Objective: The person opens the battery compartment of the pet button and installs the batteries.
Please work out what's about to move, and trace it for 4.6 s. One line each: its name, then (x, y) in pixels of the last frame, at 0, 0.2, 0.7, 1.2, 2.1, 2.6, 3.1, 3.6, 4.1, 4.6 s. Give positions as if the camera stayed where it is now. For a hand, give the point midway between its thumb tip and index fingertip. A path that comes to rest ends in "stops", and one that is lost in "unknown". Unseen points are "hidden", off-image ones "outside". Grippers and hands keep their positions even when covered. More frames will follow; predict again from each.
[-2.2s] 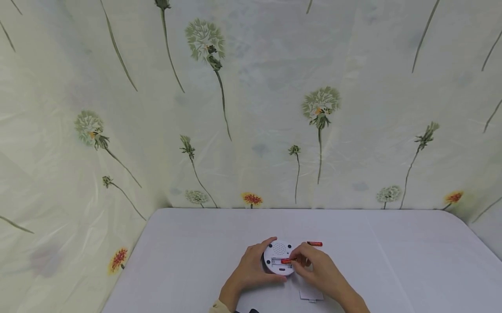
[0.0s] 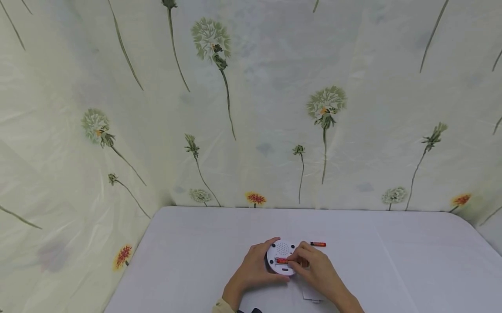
right hand: (297, 260) (297, 259) (296, 258) (296, 258) (296, 258) (304, 246) (323, 236) (323, 240) (322, 243) (322, 247)

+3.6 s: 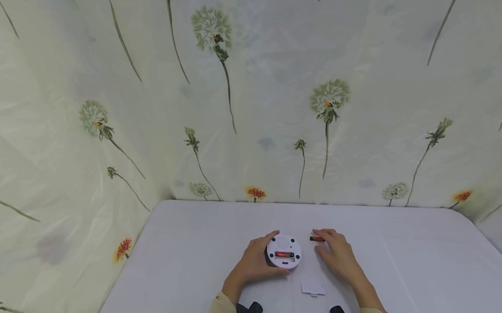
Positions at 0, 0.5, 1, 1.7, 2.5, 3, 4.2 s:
red and black battery: (317, 238) (318, 240) (319, 245) (316, 244) (312, 240) (306, 240) (295, 243)
right hand: (322, 236) (322, 238) (322, 242) (319, 240) (316, 238) (309, 238) (301, 241)

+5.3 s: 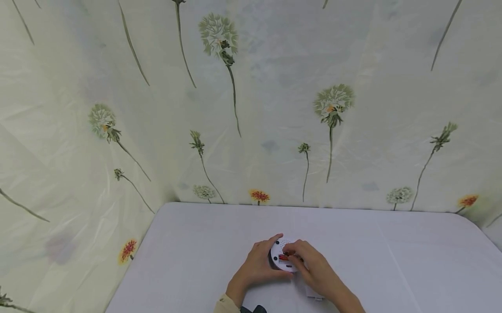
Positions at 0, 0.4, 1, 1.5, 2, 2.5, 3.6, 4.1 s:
red and black battery: (289, 254) (287, 258) (288, 261) (289, 263) stops

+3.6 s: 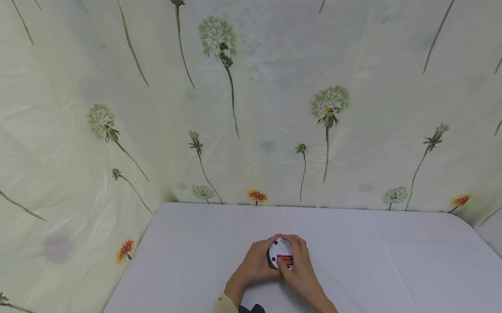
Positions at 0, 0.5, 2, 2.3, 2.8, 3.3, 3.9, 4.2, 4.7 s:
white battery cover: hidden hidden (312, 290) (313, 293) (311, 288) (311, 283) (310, 281) (309, 277) (306, 271)
right hand: (288, 244) (289, 244) (320, 290) (322, 293) (320, 289) (315, 281) (315, 278) (312, 274) (310, 270)

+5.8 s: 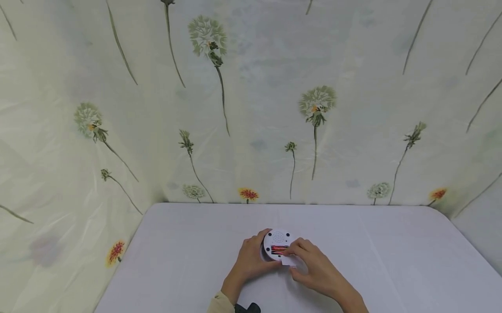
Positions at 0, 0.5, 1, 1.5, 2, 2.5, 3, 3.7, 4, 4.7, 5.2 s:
white battery cover: (291, 261) (287, 258) (282, 255) (280, 253) (280, 253) (279, 250) (279, 250) (279, 250) (279, 250) (280, 250) hidden
right hand: (296, 258) (292, 256) (288, 255) (287, 254) (287, 254) (287, 252) (286, 252) (286, 251) (286, 251) (293, 238) unknown

